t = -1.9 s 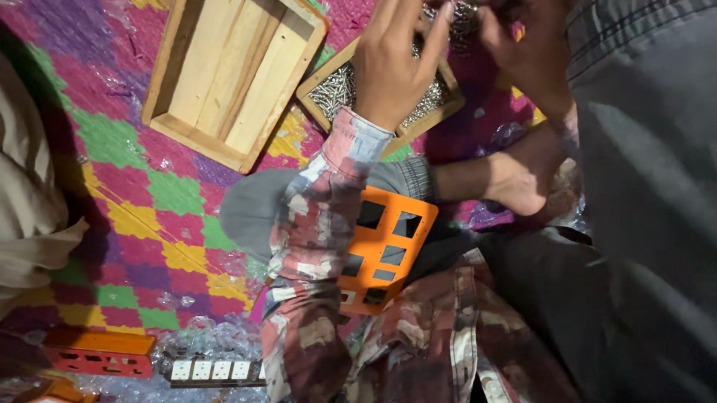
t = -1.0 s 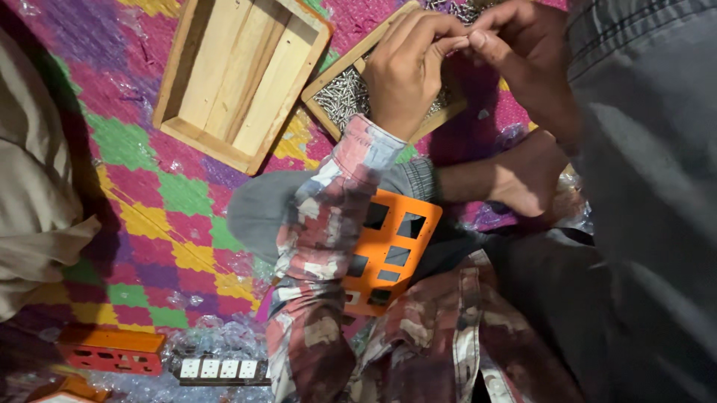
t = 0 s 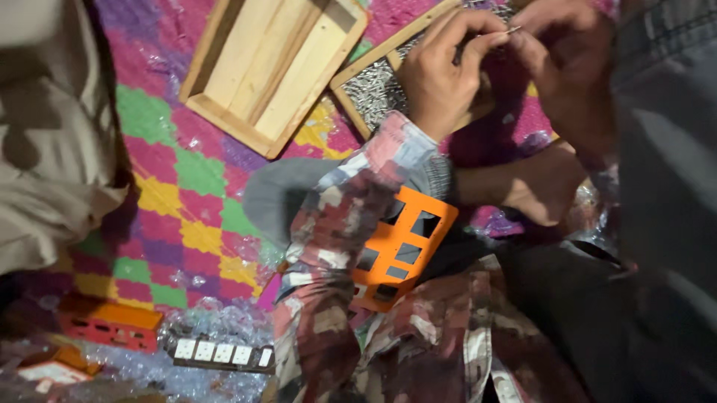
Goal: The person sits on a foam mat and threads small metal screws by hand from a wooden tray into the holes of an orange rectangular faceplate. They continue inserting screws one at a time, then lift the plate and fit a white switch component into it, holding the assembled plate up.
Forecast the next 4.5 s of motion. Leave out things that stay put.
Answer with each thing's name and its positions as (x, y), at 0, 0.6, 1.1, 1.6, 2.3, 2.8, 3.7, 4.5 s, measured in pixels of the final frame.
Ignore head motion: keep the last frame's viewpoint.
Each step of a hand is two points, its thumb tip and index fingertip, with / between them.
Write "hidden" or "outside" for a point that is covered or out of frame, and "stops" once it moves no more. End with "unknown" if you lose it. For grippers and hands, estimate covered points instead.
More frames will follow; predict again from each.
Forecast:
right hand: (519, 32)/(525, 30) (541, 31)/(540, 20) (524, 35)/(530, 29) (526, 43)/(539, 30) (520, 30)/(522, 18) (514, 38)/(518, 26) (515, 35)/(514, 24) (522, 39)/(518, 27)

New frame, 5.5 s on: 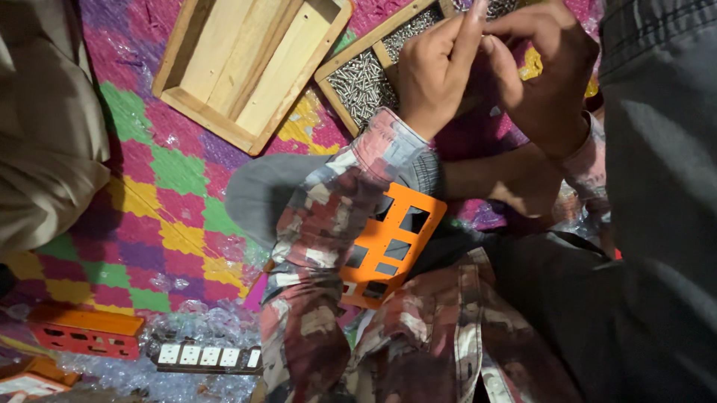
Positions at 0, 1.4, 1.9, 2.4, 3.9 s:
right hand: (497, 42)/(498, 33) (430, 55)/(434, 40) unknown

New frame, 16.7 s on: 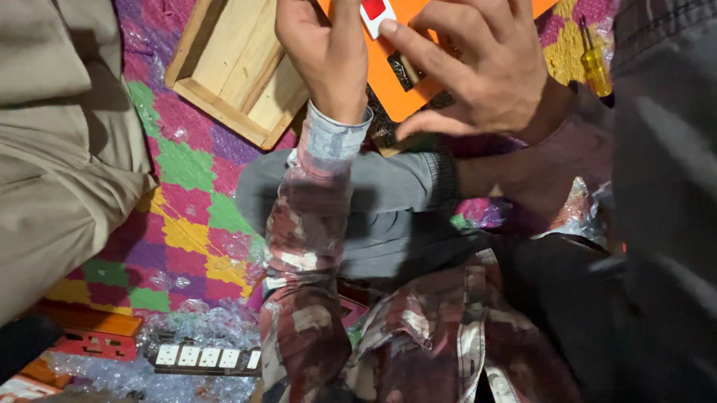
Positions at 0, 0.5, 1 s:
orange faceplate with white switch: (431, 28) (468, 61) (450, 44)
right hand: (398, 118)/(396, 30) (466, 89)/(449, 31) outside

